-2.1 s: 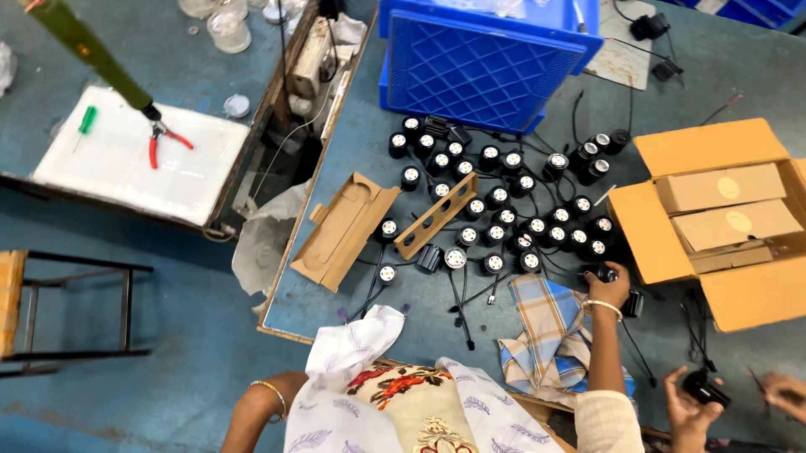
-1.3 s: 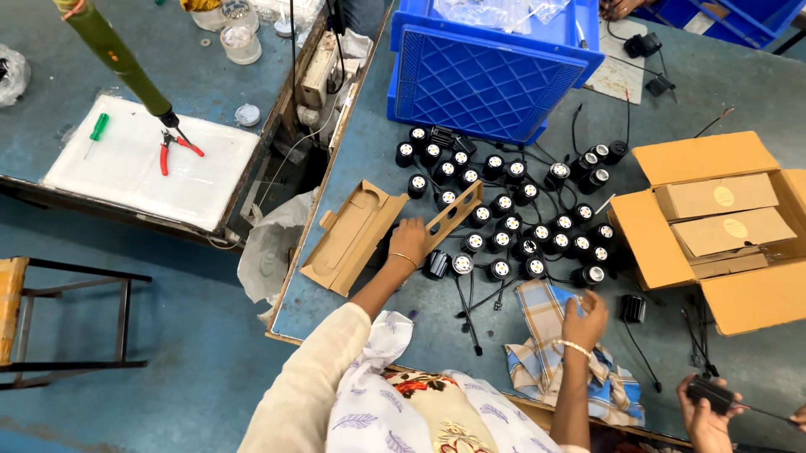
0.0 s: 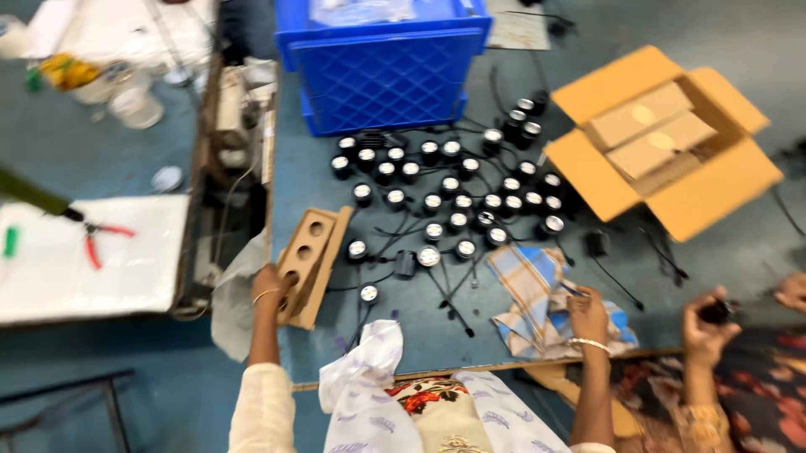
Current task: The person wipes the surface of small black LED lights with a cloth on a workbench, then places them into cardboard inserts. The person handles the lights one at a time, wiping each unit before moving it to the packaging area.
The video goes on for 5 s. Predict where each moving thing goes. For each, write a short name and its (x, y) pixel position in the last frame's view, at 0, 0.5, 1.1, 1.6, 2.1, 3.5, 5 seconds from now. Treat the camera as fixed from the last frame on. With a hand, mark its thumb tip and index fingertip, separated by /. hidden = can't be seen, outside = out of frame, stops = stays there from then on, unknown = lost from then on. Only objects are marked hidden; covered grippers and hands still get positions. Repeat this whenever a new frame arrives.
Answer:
cardboard insert with four holes: (304, 262) (302, 266) (319, 236) stops
long cardboard box with round sticker: (660, 145) (660, 145) (665, 140) (661, 121) (610, 165) (452, 270) (442, 260)
left hand: (296, 277)/(278, 274) (284, 281)/(243, 264) (254, 310)/(215, 307) unknown
right hand: (569, 298)/(578, 286) (612, 228)/(612, 228) (623, 151)/(625, 160) (633, 128)/(633, 139) (577, 207)/(574, 197) (481, 291)/(469, 279) (459, 270)/(454, 262)

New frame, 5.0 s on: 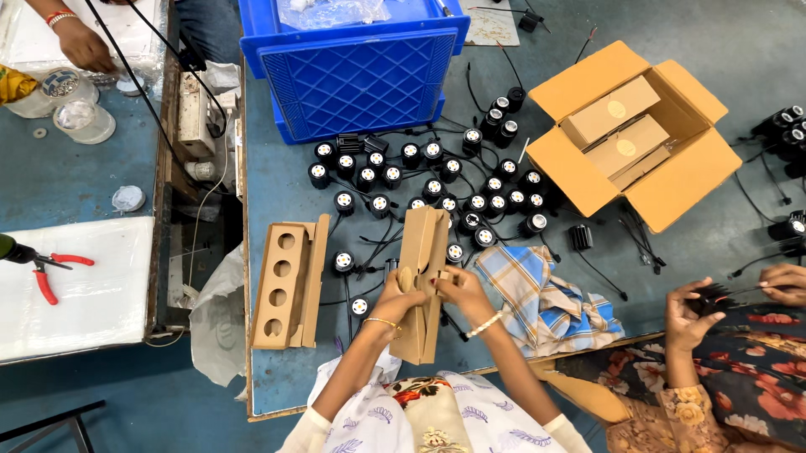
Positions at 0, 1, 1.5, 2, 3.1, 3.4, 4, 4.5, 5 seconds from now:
long cardboard box with round sticker: (419, 286) (429, 289) (430, 288) (423, 290) (432, 270) (429, 286) (396, 272) (288, 285) (308, 283)
cardboard insert with four holes: hidden (444, 285) (432, 259) (463, 278) (271, 282) (260, 290) stops
round black lens cap: hidden (442, 266) (435, 266) (422, 269) (428, 275) (419, 271) (394, 250) (282, 266) (312, 266)
left hand: (423, 298)/(410, 272) (405, 302)/(421, 279) (437, 301)/(418, 272) (422, 299)/(407, 271) (437, 309)/(425, 310) (429, 298)/(420, 282) (379, 277)/(373, 249) (268, 284)/(262, 254) (298, 284)/(274, 257)
right hand: (438, 283)/(432, 273) (456, 276)/(446, 263) (434, 292)/(443, 268) (458, 269)/(456, 271) (286, 284)/(282, 265) (322, 283)/(315, 267) (440, 292)/(444, 266) (425, 306)/(418, 289) (393, 294)/(404, 299)

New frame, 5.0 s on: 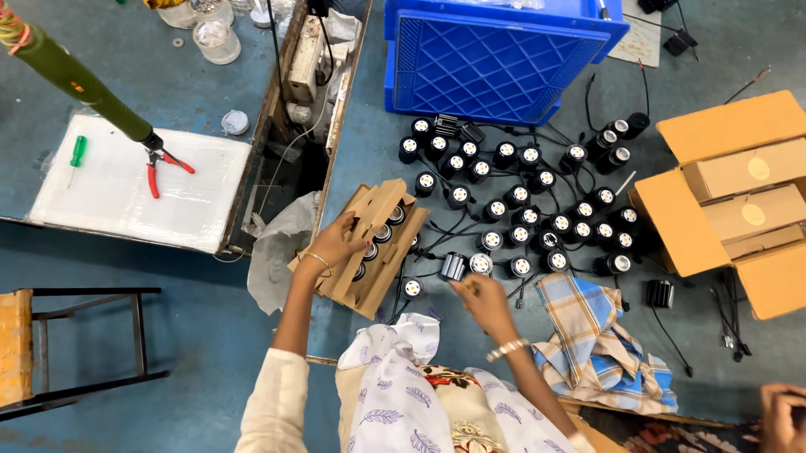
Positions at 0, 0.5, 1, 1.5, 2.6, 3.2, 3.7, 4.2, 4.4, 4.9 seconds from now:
blue and beige plaid cloth: (598, 349) (598, 349) (598, 349) (603, 341) (576, 346) (568, 343) (572, 344) (571, 348) (573, 349) (594, 352)
black LED light with cable: (453, 267) (453, 267) (453, 267) (453, 257) (471, 309) stops
round black lens cap: (382, 233) (465, 251) (567, 273) (536, 266) stops
left hand: (368, 245)/(352, 213) (358, 242)/(344, 219) (381, 241)/(373, 220) (463, 270)/(443, 249) (474, 326)/(479, 299) stops
right hand: (453, 285)/(462, 294) (381, 237)/(377, 226) (502, 291)/(514, 284) (561, 325)/(587, 326) (500, 329)/(500, 315) (488, 337)/(484, 321) (485, 330)/(483, 313) (506, 332)/(509, 321) (584, 325)/(597, 324) (543, 302)/(551, 289)

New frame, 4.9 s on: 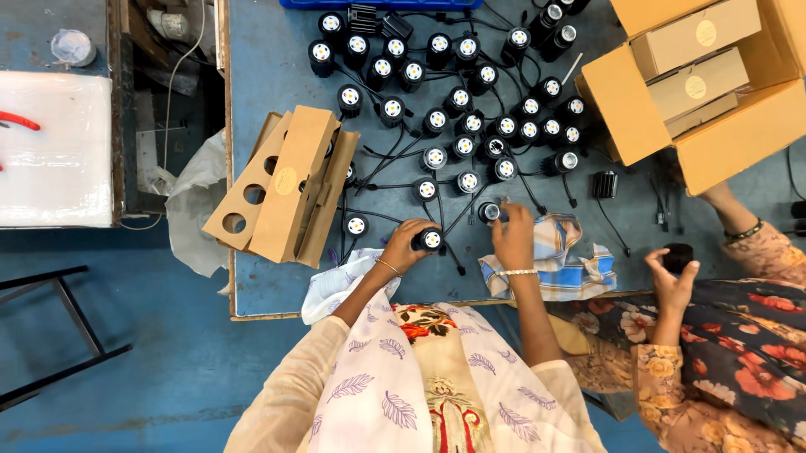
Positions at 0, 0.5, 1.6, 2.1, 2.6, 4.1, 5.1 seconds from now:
blue and beige plaid cloth: (552, 262) (541, 255) (512, 261) (511, 261) (513, 262) (509, 264) (504, 250)
right hand: (499, 219)/(506, 204) (564, 245)/(591, 259) (437, 255)/(425, 241) (422, 247)/(425, 239) (454, 234)/(450, 237) (448, 221)/(459, 222) (554, 201)/(551, 206)

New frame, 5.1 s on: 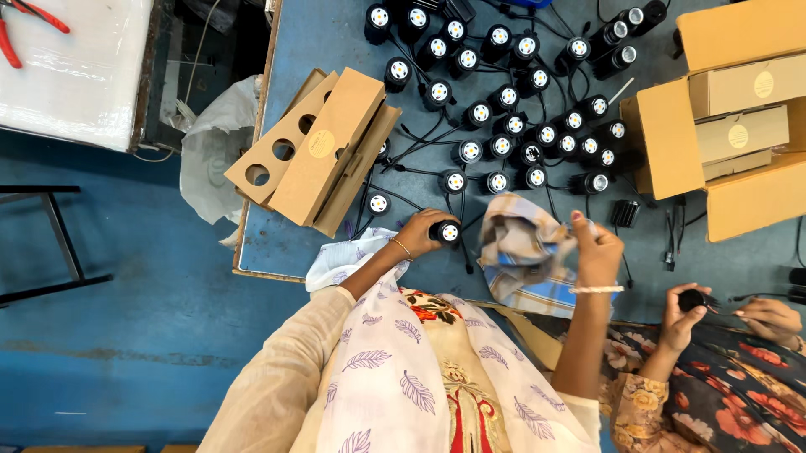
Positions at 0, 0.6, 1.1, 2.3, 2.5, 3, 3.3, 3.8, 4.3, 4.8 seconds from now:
right hand: (587, 218)/(582, 222) (499, 231)/(505, 220) (457, 237)/(449, 229) (461, 233)/(455, 229) (481, 230)/(474, 233) (454, 234)/(452, 225) (449, 236)/(444, 226) (469, 225)/(465, 223) (449, 235)/(444, 227) (463, 234)/(454, 230)

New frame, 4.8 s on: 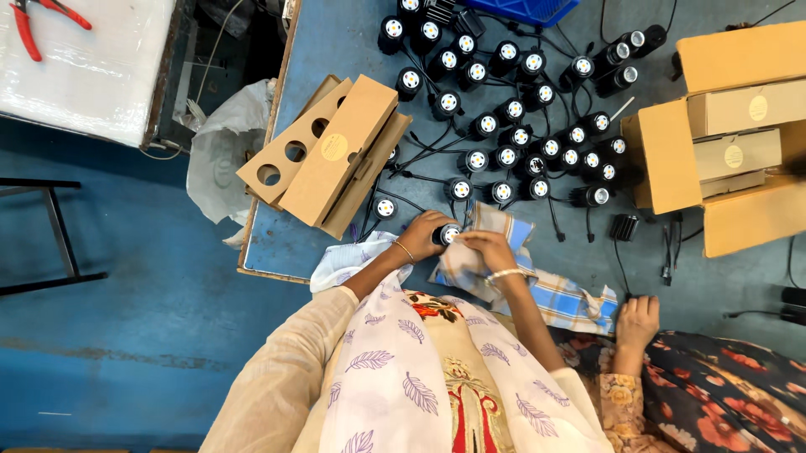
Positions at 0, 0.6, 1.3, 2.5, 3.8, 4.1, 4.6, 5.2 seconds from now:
blue and beige plaid cloth: (523, 268) (518, 268) (518, 268) (567, 275) stops
black LED light with cable: (447, 235) (448, 234) (447, 236) (442, 235) (444, 232) (453, 235) (488, 256) (474, 246)
round black lens cap: hidden hidden hidden (459, 239) (456, 233) (471, 237) (508, 259) (546, 264)
left hand: (446, 245)/(456, 226) (446, 240)/(456, 225) (448, 247)/(456, 225) (447, 249)/(455, 226) (447, 246)/(455, 222) (455, 251)/(464, 225) (490, 281)/(496, 257) (485, 274)/(481, 260)
right hand: (467, 241)/(458, 237) (459, 255)/(451, 240) (512, 248)/(510, 248) (457, 250)/(463, 229) (445, 241)/(458, 225) (459, 244)/(473, 228) (496, 257)/(508, 247) (561, 271)/(535, 245)

